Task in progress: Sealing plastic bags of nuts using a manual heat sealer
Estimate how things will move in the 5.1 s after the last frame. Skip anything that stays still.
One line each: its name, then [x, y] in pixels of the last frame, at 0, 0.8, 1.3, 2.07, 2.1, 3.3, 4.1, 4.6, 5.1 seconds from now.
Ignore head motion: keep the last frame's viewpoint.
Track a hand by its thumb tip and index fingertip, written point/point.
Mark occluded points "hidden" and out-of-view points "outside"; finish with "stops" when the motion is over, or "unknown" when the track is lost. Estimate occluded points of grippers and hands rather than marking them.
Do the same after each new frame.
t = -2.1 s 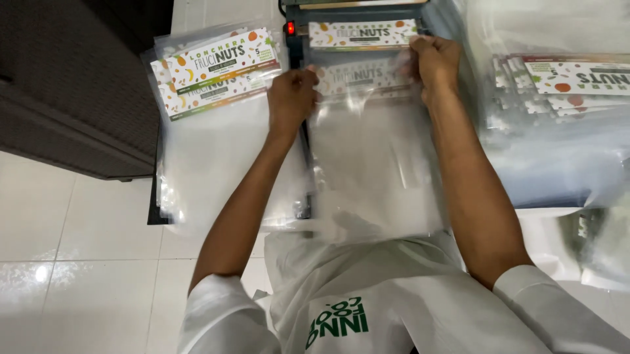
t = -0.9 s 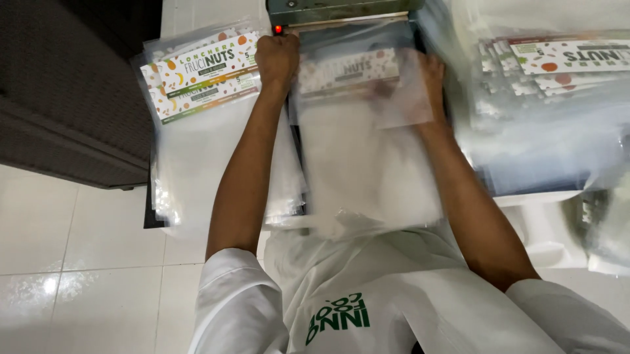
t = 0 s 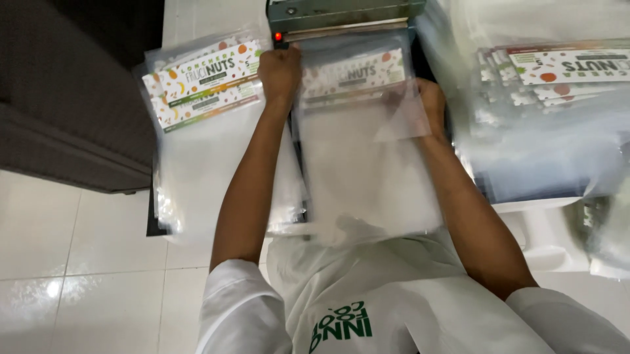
clear FruciNuts plastic bag: [358, 71] [225, 135] [225, 135] [225, 135] [225, 135] [225, 135] [225, 135] hidden hidden
clear FruciNuts plastic bag: [366, 140] [364, 116] [363, 121] [362, 114] [361, 114] [362, 70] [328, 113] [225, 133] [225, 133]
clear FruciNuts plastic bag: hidden hidden hidden hidden hidden [368, 143] [370, 147] [369, 121] [353, 88]
left hand: [296, 47]/[286, 73] [243, 85]/[243, 92] [310, 77]/[310, 76] [308, 77]/[320, 90] [308, 74]/[315, 91] [302, 36]/[292, 61] [276, 86]/[272, 94] [237, 95]/[216, 88] [297, 50]/[290, 74]
right hand: [401, 95]/[398, 92] [400, 62]/[399, 66] [404, 51]/[401, 61] [401, 36]/[399, 56] [400, 40]/[396, 57] [428, 96]/[410, 69] [397, 101]/[412, 88] [405, 60]/[405, 65] [395, 43]/[392, 51]

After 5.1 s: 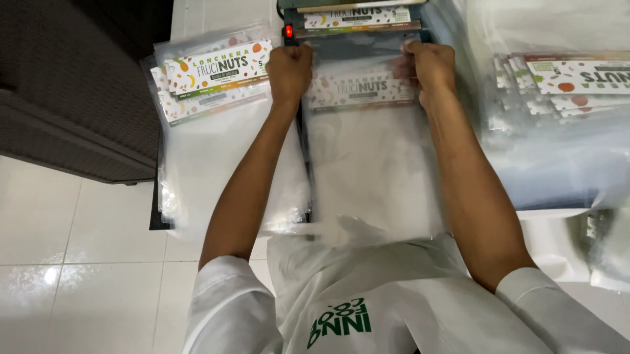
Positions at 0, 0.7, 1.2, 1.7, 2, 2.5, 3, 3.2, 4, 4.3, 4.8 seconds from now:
clear FruciNuts plastic bag: [362, 88] [366, 69] [368, 73] [344, 113] [242, 127] [233, 124] [233, 124] [233, 124] [233, 124] [233, 124] hidden
clear FruciNuts plastic bag: hidden hidden [373, 147] [373, 149] [380, 136] [370, 107] [366, 79] [369, 75] [373, 72] [369, 89] [238, 123]
clear FruciNuts plastic bag: hidden hidden hidden hidden hidden hidden hidden hidden [375, 150] [375, 148] [376, 135]
left hand: [306, 47]/[299, 72] [302, 38]/[300, 58] [303, 40]/[297, 64] [283, 83]/[285, 91] [191, 119]/[180, 129] [316, 63]/[316, 91] [315, 37]/[309, 66] [314, 37]/[302, 61] [313, 40]/[306, 63] [308, 55]/[300, 78] [189, 109]/[167, 111]
right hand: [407, 44]/[403, 53] [424, 57]/[412, 41] [390, 104]/[418, 88] [411, 101]/[418, 91] [417, 78]/[414, 79] [410, 42]/[410, 58] [407, 45]/[402, 52] [420, 50]/[405, 52] [383, 104]/[412, 78] [397, 106]/[409, 90] [420, 74]/[420, 72]

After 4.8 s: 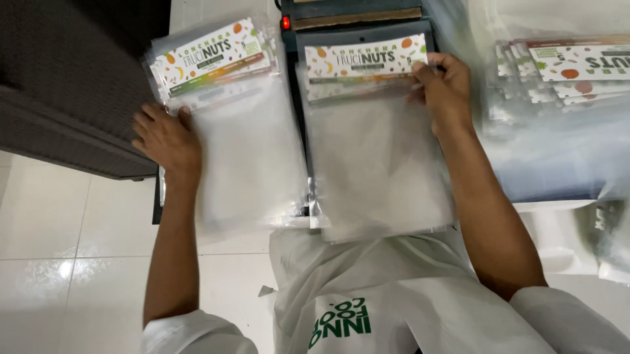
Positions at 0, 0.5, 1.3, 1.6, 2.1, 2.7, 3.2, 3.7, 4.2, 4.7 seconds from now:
clear FruciNuts plastic bag: [234, 118] [224, 127] [224, 127] [224, 127] [224, 127] [224, 127] hidden hidden hidden hidden
clear FruciNuts plastic bag: [374, 128] [365, 87] [361, 61] [364, 66] [367, 65] [290, 112] [228, 123] stops
clear FruciNuts plastic bag: hidden hidden hidden [373, 139] [373, 136] [377, 133] [369, 106] [365, 69] [369, 63] [368, 64]
left hand: [185, 105]/[163, 107] [306, 41]/[307, 71] [298, 22]/[304, 42] [297, 24]/[306, 42] [298, 22]/[309, 43] [245, 75]/[240, 93] [298, 56]/[301, 89] [304, 35]/[302, 57] [304, 30]/[297, 48] [306, 25]/[297, 50]
right hand: [417, 64]/[417, 62] [410, 35]/[406, 45] [420, 29]/[411, 20] [380, 96]/[420, 67] [391, 93]/[420, 74] [414, 76]/[417, 74] [413, 45]/[409, 41] [406, 32]/[403, 35] [418, 60]/[412, 54] [422, 75]/[417, 76]

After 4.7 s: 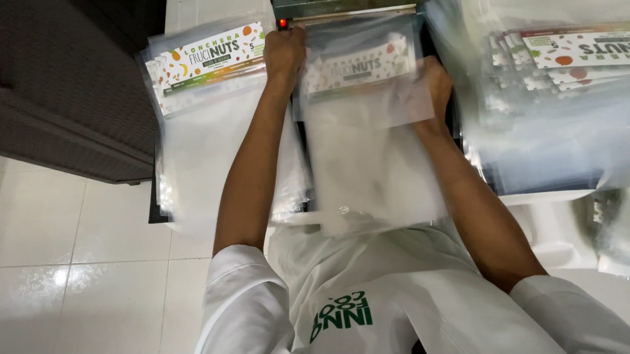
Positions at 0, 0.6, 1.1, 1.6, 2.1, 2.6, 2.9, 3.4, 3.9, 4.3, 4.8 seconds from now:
clear FruciNuts plastic bag: [364, 63] [307, 105] [226, 117] [226, 117] [226, 117] [226, 117] [226, 117] hidden hidden hidden hidden
clear FruciNuts plastic bag: [372, 136] [374, 127] [371, 107] [362, 76] [358, 59] [359, 65] [362, 63] [256, 125] [231, 122] stops
clear FruciNuts plastic bag: hidden hidden hidden hidden hidden [372, 138] [374, 139] [377, 128] [370, 111] [366, 105] [360, 72]
left hand: [302, 26]/[294, 50] [246, 80]/[251, 84] [275, 72]/[278, 86] [297, 41]/[291, 61] [293, 25]/[292, 48] [295, 25]/[295, 51] [296, 30]/[296, 55] [215, 100]/[207, 114] [305, 66]/[319, 84] [297, 60]/[306, 84] [295, 27]/[297, 53]
right hand: [418, 73]/[413, 74] [416, 71]/[423, 65] [411, 45]/[414, 38] [405, 25]/[403, 35] [413, 25]/[407, 20] [429, 65]/[411, 66] [431, 67]/[413, 70] [420, 73]/[418, 64] [409, 49]/[406, 45] [402, 31]/[397, 39] [396, 19]/[394, 28]

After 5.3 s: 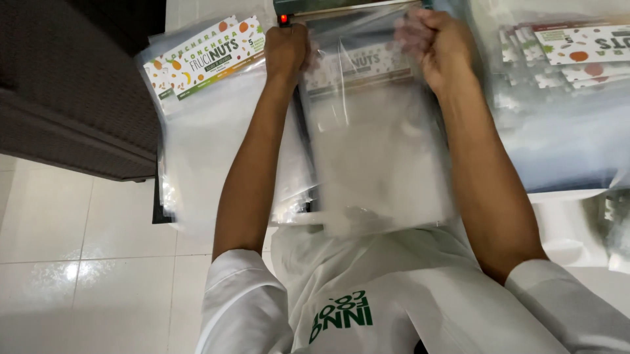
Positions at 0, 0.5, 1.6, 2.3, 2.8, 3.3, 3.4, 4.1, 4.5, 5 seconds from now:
clear FruciNuts plastic bag: [364, 61] [361, 60] [235, 135] [235, 135] [235, 135] [235, 135] [235, 135] hidden hidden hidden
clear FruciNuts plastic bag: hidden [377, 136] [372, 103] [360, 64] [365, 52] [366, 55] [366, 61] [237, 120] [236, 126] [236, 126]
clear FruciNuts plastic bag: hidden hidden hidden hidden [376, 137] [380, 133] [379, 137] [383, 110] [371, 96] [364, 64]
left hand: [302, 28]/[303, 50] [301, 29]/[302, 51] [284, 76]/[286, 85] [297, 23]/[295, 49] [295, 18]/[298, 37] [299, 25]/[306, 45] [298, 30]/[304, 50] [207, 114]/[166, 122] [307, 49]/[312, 78] [303, 18]/[300, 50]
right hand: [425, 23]/[410, 14] [422, 73]/[420, 64] [415, 38]/[417, 46] [398, 15]/[401, 24] [417, 54]/[414, 44] [383, 88]/[417, 77] [414, 75]/[414, 74] [424, 50]/[425, 47] [404, 26]/[407, 33] [404, 13]/[404, 24]

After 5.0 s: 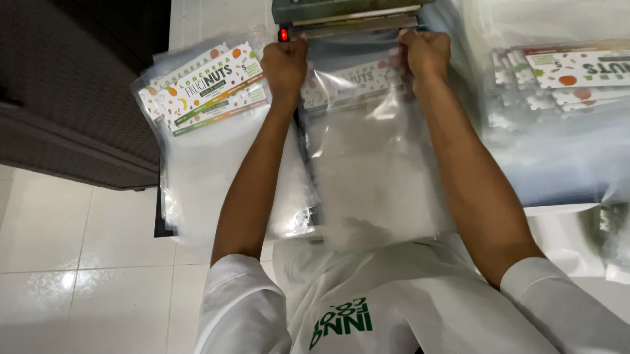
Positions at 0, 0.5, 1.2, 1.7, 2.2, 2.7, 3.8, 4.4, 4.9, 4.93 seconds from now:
clear FruciNuts plastic bag: [362, 81] [363, 69] [368, 78] [249, 147] [244, 146] [237, 158] stops
clear FruciNuts plastic bag: hidden [375, 149] [377, 146] [386, 129] [391, 128] [373, 121] [365, 74] [360, 78] [309, 122] [293, 126]
clear FruciNuts plastic bag: hidden hidden hidden hidden [378, 164] [378, 164] [378, 164] [381, 156] [382, 153] [382, 151]
left hand: [303, 36]/[300, 67] [295, 38]/[299, 56] [300, 44]/[296, 68] [193, 126]/[185, 140] [204, 116]/[169, 120] [308, 79]/[312, 98] [295, 38]/[306, 55] [297, 42]/[297, 68] [247, 103]/[252, 100] [235, 106]/[237, 108]
right hand: [401, 32]/[401, 42] [424, 49]/[411, 31] [391, 95]/[413, 88] [422, 72]/[423, 68] [426, 72]/[419, 69] [409, 59]/[408, 62] [420, 75]/[412, 42] [398, 109]/[424, 90] [416, 88]/[422, 91] [418, 85]/[425, 88]

